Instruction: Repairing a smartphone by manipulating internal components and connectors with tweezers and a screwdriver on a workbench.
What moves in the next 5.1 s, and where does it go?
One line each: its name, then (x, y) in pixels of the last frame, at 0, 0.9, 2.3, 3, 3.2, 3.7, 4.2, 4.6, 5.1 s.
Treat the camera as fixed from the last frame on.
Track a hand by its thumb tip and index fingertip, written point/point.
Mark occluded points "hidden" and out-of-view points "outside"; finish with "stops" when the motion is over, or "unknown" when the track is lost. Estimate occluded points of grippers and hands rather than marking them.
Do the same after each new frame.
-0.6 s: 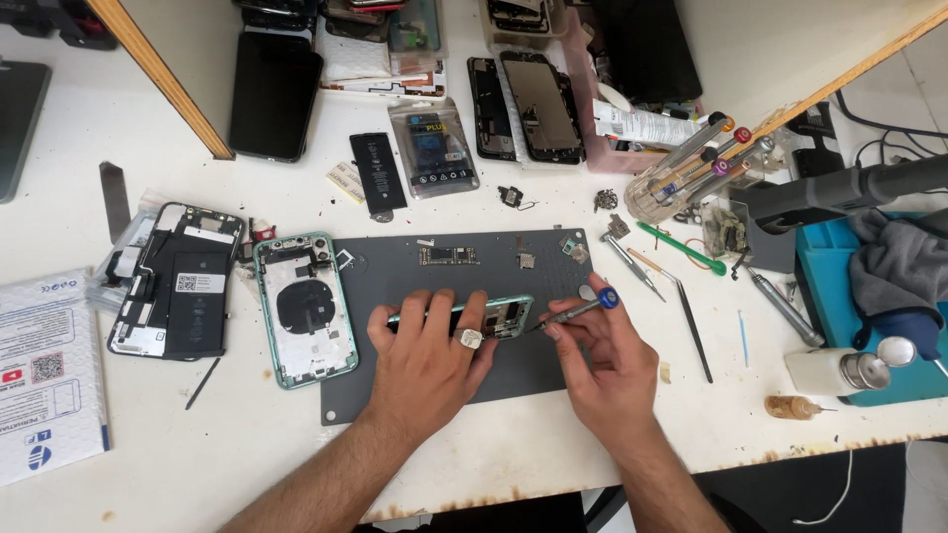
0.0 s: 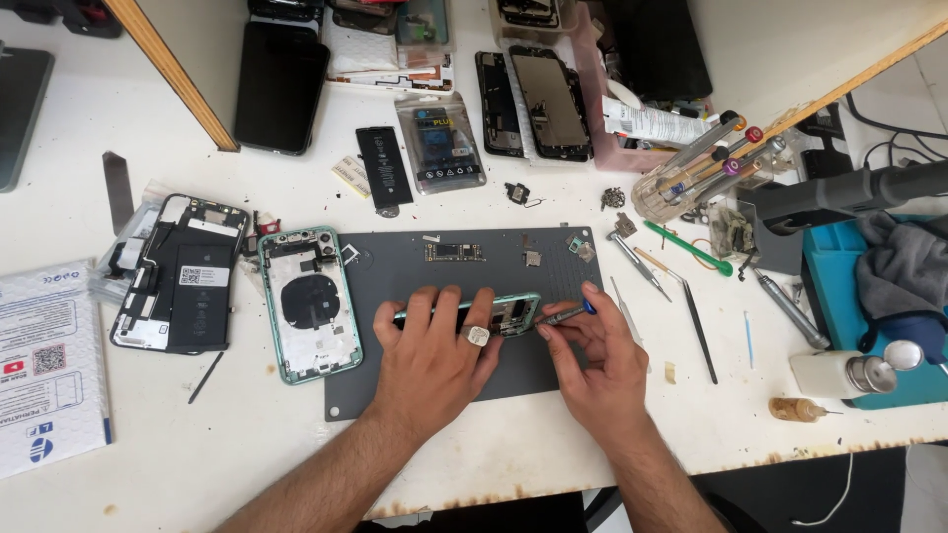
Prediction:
blue-capped precision screwdriver: (564, 315) (556, 318) (549, 311) (553, 315) (551, 314) (618, 310) (620, 302) (625, 294) (618, 295)
right hand: (550, 334)/(585, 283) (546, 334)/(573, 288) (558, 313)/(553, 278) (553, 317)/(555, 285) (552, 316)/(552, 285) (630, 310)/(662, 282) (626, 303)/(650, 270) (600, 315)/(666, 261) (593, 315)/(654, 264)

